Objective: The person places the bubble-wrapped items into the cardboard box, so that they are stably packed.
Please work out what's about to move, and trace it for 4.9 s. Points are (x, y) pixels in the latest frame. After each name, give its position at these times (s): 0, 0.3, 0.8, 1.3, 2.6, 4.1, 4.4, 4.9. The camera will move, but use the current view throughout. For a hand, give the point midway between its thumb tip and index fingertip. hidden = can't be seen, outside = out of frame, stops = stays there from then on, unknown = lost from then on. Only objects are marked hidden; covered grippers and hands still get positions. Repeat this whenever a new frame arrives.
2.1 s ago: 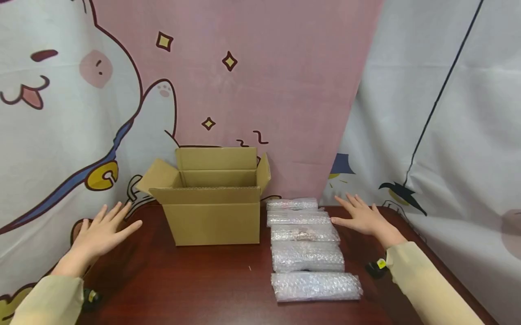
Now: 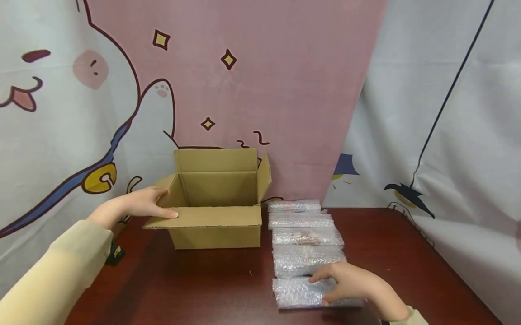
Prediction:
long bubble-wrapped item: (316, 293) (316, 293) (315, 295) (316, 297) (318, 282) (316, 213) (307, 199) (279, 175)
right hand: (322, 295) (322, 297) (317, 299) (316, 299) (317, 283) (310, 215) (300, 200) (275, 176)

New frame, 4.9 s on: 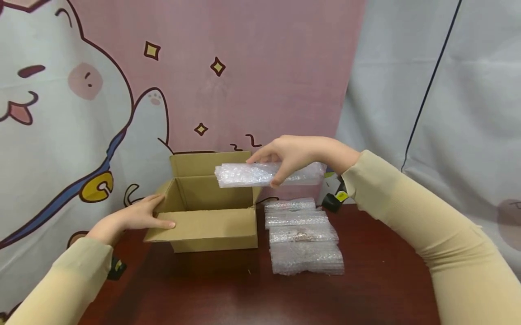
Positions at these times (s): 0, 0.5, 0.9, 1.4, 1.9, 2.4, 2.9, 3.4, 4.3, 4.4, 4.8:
long bubble-wrapped item: (269, 174) (241, 171) (221, 170) (207, 172) (201, 183) (203, 190) (207, 193) (205, 200) (204, 204) (204, 205) hidden
right hand: (265, 175) (237, 172) (217, 169) (205, 172) (199, 182) (203, 190) (208, 194) (207, 201) (207, 205) stops

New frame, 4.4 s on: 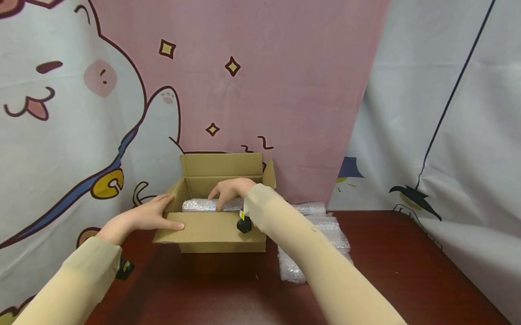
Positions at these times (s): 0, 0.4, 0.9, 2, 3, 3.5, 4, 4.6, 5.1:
thick bubble-wrapped item: (295, 267) (295, 267) (295, 267) (295, 267) (295, 267) (295, 267) (311, 262) stops
right hand: (217, 206) (217, 208) (220, 204) (275, 222) (314, 252) (315, 258) stops

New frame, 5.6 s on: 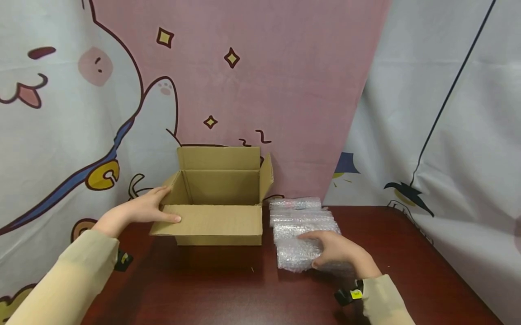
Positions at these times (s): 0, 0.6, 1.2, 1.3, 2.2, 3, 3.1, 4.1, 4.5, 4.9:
thick bubble-wrapped item: (313, 254) (315, 250) (325, 236) (326, 232) (333, 199) (302, 163) (295, 157) (239, 150) (228, 154) (224, 161)
right hand: (312, 253) (313, 249) (322, 232) (323, 229) (327, 195) (298, 158) (291, 153) (237, 144) (226, 149) (222, 157)

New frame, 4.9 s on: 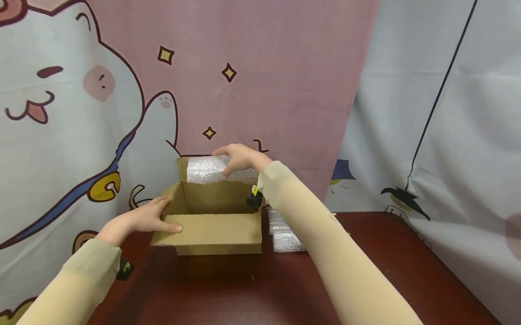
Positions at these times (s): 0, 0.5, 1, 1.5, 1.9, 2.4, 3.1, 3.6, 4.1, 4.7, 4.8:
thick bubble-wrapped item: (223, 170) (219, 180) (218, 184) (218, 190) (218, 196) (217, 198) (220, 209) stops
right hand: (222, 165) (219, 177) (219, 181) (219, 187) (219, 192) (219, 195) (221, 191) (219, 189) (224, 188) (269, 189) (278, 192)

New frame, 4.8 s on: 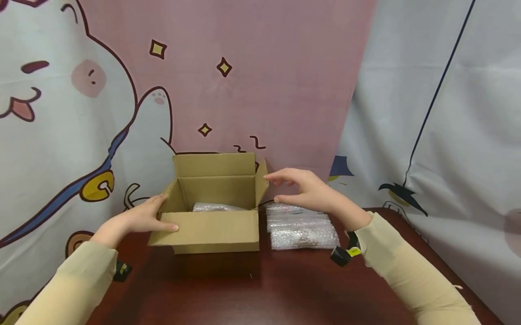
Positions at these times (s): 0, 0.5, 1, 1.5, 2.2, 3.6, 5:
bubble-wrapped item with brownish contents: (304, 237) (304, 237) (304, 237) (302, 238) (302, 238) (313, 205) (293, 157)
right hand: (275, 191) (300, 217) (302, 236) (304, 241) (304, 240) (308, 204) (288, 154)

